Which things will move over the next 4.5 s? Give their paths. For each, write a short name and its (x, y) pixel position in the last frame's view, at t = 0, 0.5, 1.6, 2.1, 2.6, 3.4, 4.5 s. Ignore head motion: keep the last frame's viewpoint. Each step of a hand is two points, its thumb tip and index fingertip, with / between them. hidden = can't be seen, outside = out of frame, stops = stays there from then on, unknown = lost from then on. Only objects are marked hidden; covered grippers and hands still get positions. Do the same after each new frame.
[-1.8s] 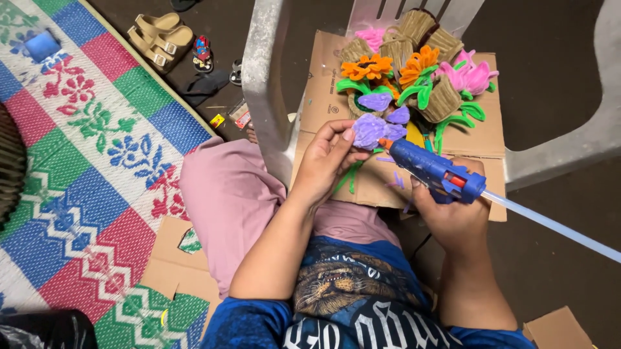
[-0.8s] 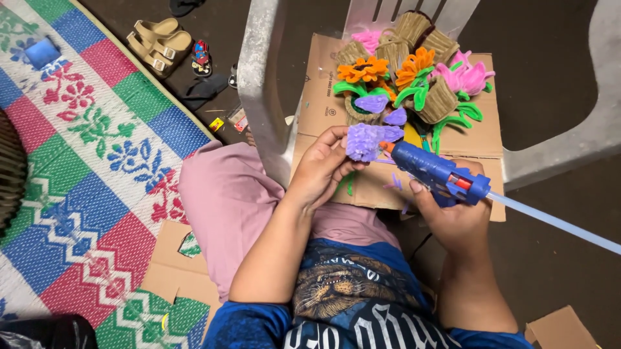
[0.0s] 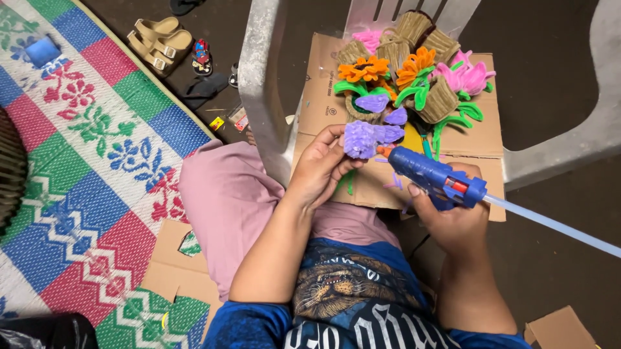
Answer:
blue hot glue gun: (436, 178) (433, 180) (436, 175) (443, 177) (446, 169) (444, 170) (492, 148)
purple pipe-cleaner flower with green stem: (359, 141) (363, 138) (362, 136) (365, 139) (374, 141) (372, 140) (348, 130)
left hand: (341, 141)/(350, 131) (342, 140)/(349, 131) (339, 137)/(346, 129) (346, 140)/(349, 128) (360, 144)/(362, 132) (358, 143)/(360, 132) (329, 131)/(333, 120)
right hand: (410, 185)/(440, 177) (406, 184)/(435, 176) (415, 182)/(443, 173) (420, 182)/(447, 175) (422, 175)/(453, 167) (416, 175)/(445, 175) (486, 158)/(487, 157)

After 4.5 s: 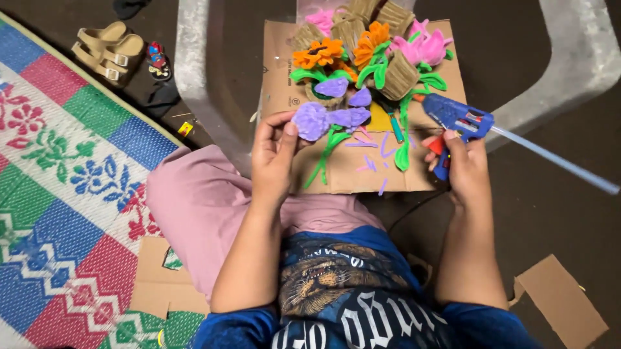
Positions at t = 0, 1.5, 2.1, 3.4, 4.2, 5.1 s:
blue hot glue gun: (456, 121) (455, 135) stops
purple pipe-cleaner flower with green stem: (310, 122) (313, 125) (315, 126) (329, 138) (335, 139) (336, 147)
purple pipe-cleaner petal: (332, 87) (332, 87) (344, 97) (338, 125) (339, 123) (337, 134)
left hand: (291, 127)/(294, 115) (295, 131)/(295, 119) (300, 133)/(298, 118) (327, 149)/(323, 130) (335, 151)/(327, 125) (329, 150)/(325, 131)
right hand: (453, 132)/(454, 131) (364, 92)/(362, 78) (352, 100)/(341, 83) (360, 136)/(363, 124) (366, 134)/(369, 128) (362, 149)/(362, 139)

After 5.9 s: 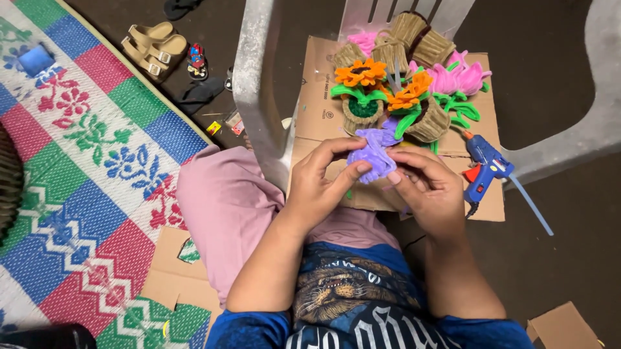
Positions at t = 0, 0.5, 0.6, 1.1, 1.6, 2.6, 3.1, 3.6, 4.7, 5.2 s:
purple pipe-cleaner flower with green stem: (371, 161) (370, 164) (370, 163) (369, 162) (366, 162) (360, 159) (355, 157) (341, 150) (356, 154) (358, 156)
purple pipe-cleaner petal: (379, 151) (380, 156) (380, 155) (379, 156) (376, 155) (366, 150) (362, 152) (346, 140) hidden hidden
left hand: (366, 164)/(361, 145) (370, 164)/(367, 146) (369, 163)/(366, 145) (359, 162)/(361, 144) (357, 159)/(356, 140) (360, 149)/(351, 129) (353, 147)/(350, 133) (337, 138)/(332, 128) (362, 151)/(345, 135) (368, 155)/(352, 138)
right hand: (389, 175)/(391, 157) (390, 174)/(395, 154) (391, 176)/(399, 152) (388, 177)/(394, 159) (384, 172)/(388, 161) (378, 169)/(382, 153) (375, 162)/(378, 151) (373, 153)/(374, 134) (378, 159)/(381, 151) (379, 165)/(381, 158)

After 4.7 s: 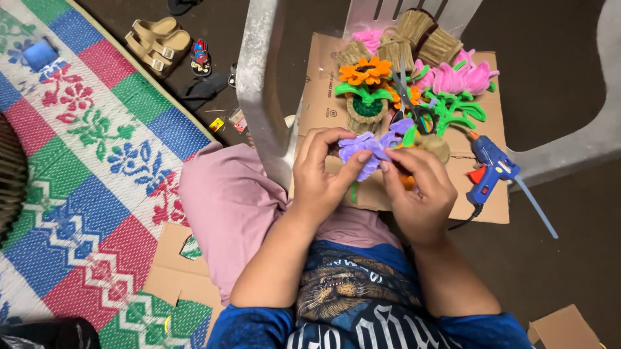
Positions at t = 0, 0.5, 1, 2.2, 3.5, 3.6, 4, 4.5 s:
purple pipe-cleaner flower with green stem: (362, 154) (364, 155) (369, 157) (367, 157) (380, 172) (378, 168) (370, 163) (353, 141)
left hand: (368, 151)/(350, 134) (374, 155)/(358, 137) (375, 169)/(366, 141) (379, 171)/(364, 145) (381, 192)/(384, 156) (376, 183)/(379, 155) (375, 175)/(375, 149) (352, 147)/(348, 125)
right hand: (383, 159)/(387, 151) (385, 165)/(387, 158) (393, 169)/(391, 168) (359, 182)/(382, 152) (374, 193)/(389, 158) (373, 187)/(386, 154) (365, 180)/(391, 139) (400, 138)/(398, 132)

